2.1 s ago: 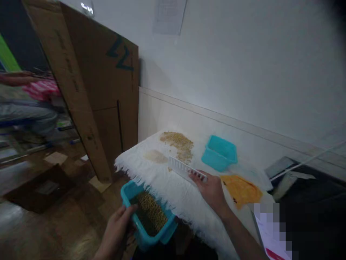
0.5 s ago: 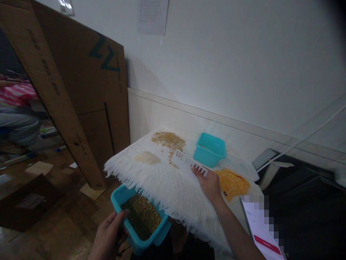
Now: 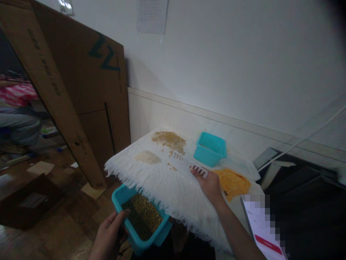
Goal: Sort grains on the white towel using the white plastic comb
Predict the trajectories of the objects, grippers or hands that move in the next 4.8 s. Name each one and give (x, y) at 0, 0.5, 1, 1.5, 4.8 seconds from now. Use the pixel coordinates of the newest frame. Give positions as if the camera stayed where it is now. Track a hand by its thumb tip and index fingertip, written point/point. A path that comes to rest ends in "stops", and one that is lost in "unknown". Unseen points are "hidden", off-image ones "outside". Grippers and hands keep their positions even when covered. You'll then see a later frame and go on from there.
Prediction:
white plastic comb: (188, 165) (189, 166) (189, 168) (190, 169) (183, 159)
right hand: (192, 168)/(191, 171) (192, 169)/(191, 172) (191, 171)/(189, 173) (191, 172)/(189, 173) (185, 161)/(184, 160)

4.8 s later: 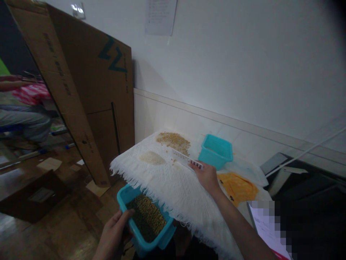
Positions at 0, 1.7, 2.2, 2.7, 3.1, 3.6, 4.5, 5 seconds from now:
white plastic comb: (188, 161) (184, 167) (181, 171) (180, 171) (177, 175) (179, 175) (170, 199) (200, 173)
right hand: (191, 163)/(189, 162) (187, 171)/(186, 169) (184, 174)/(182, 171) (183, 175)/(181, 172) (180, 179)/(178, 176) (181, 179)/(180, 177) (170, 201)/(166, 198) (201, 177)/(200, 176)

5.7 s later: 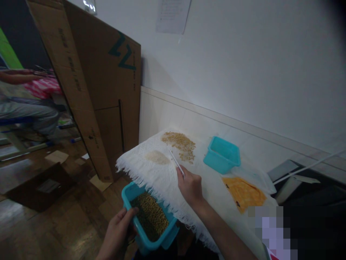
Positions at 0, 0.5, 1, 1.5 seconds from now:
white plastic comb: (177, 163) (181, 161) (191, 160) (181, 162)
right hand: (179, 169)/(177, 166) (184, 159)/(184, 165) (195, 159)/(196, 162) (183, 167)/(181, 165)

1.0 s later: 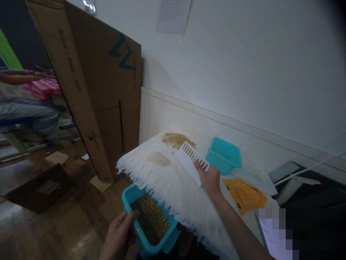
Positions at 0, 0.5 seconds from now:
white plastic comb: (192, 161) (182, 163)
right hand: (196, 161)/(197, 164) (184, 169)/(182, 167)

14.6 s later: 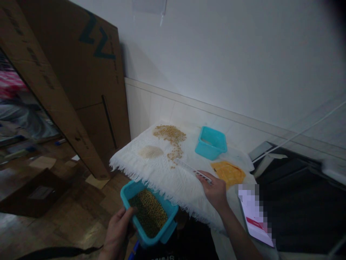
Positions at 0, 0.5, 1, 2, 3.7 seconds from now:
white plastic comb: (194, 173) (191, 175) (194, 178) (183, 186) (189, 180)
right hand: (198, 175)/(195, 173) (197, 177)/(193, 174) (198, 181)/(195, 179) (185, 189)/(180, 186) (194, 183)/(191, 182)

